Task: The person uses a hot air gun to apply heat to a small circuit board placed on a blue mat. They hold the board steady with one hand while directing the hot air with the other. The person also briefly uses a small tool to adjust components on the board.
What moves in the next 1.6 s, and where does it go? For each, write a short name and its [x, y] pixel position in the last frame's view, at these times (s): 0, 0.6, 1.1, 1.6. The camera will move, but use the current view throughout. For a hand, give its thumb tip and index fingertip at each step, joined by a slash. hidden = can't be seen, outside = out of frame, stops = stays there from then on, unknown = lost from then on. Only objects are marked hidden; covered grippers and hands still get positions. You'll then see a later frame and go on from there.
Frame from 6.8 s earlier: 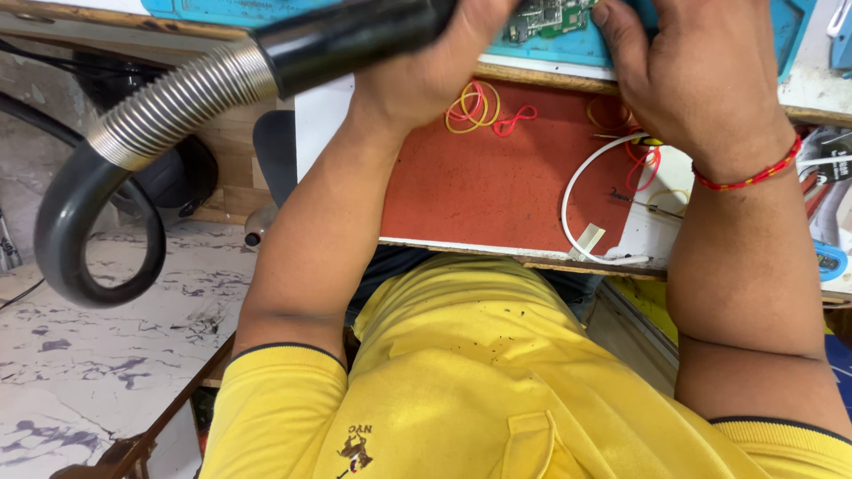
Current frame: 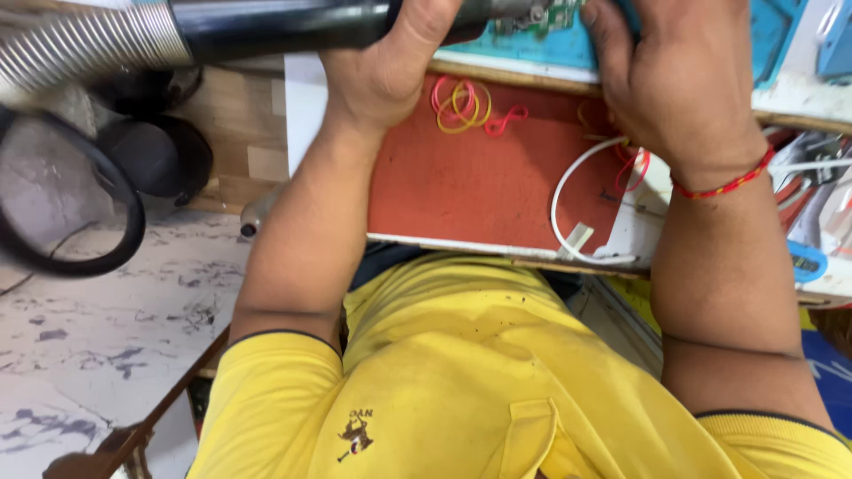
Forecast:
black hot air gun with metal spring and hose: [296, 19] [307, 25] [317, 23] [324, 36]
left hand: outside outside outside/[467, 1] outside/[479, 4]
right hand: [606, 33]/[604, 1] [601, 27]/outside [606, 27]/[603, 3] [604, 31]/[600, 8]

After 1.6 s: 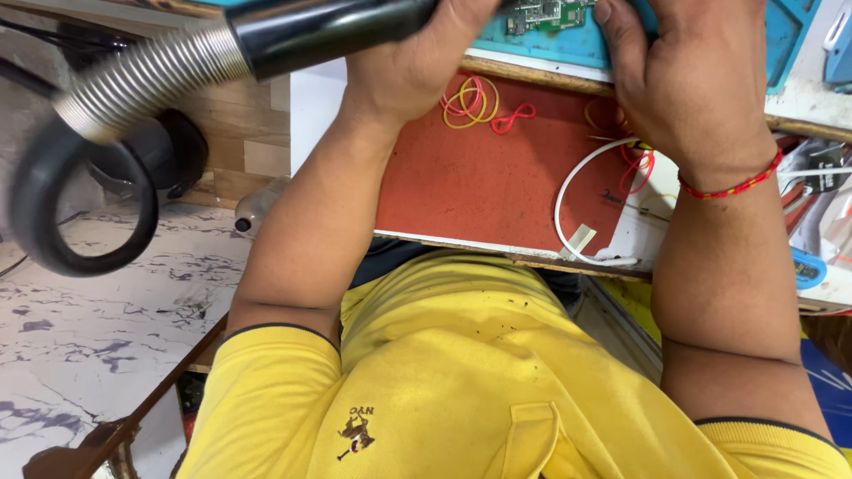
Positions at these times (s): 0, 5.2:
black hot air gun with metal spring and hose: [339, 23] [359, 32]
right hand: [629, 27]/[628, 2] [649, 33]/[647, 45]

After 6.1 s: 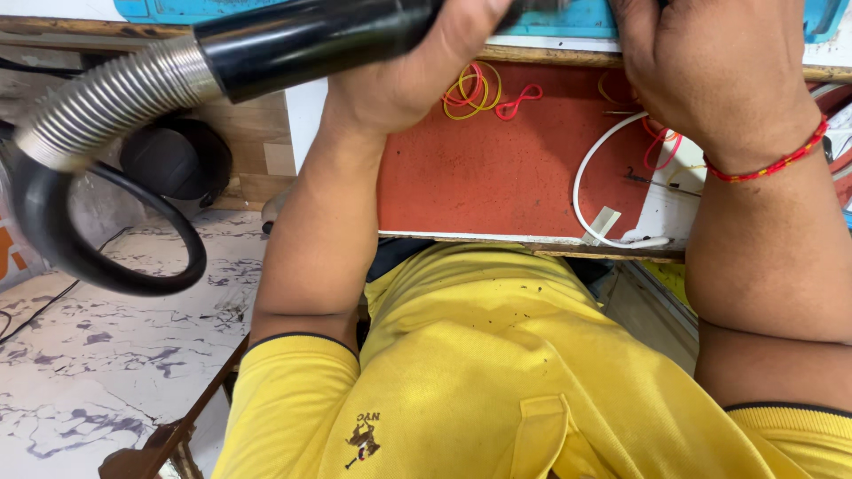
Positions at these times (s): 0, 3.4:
left hand: outside/[492, 11] outside
right hand: [660, 10]/[659, 15] outside

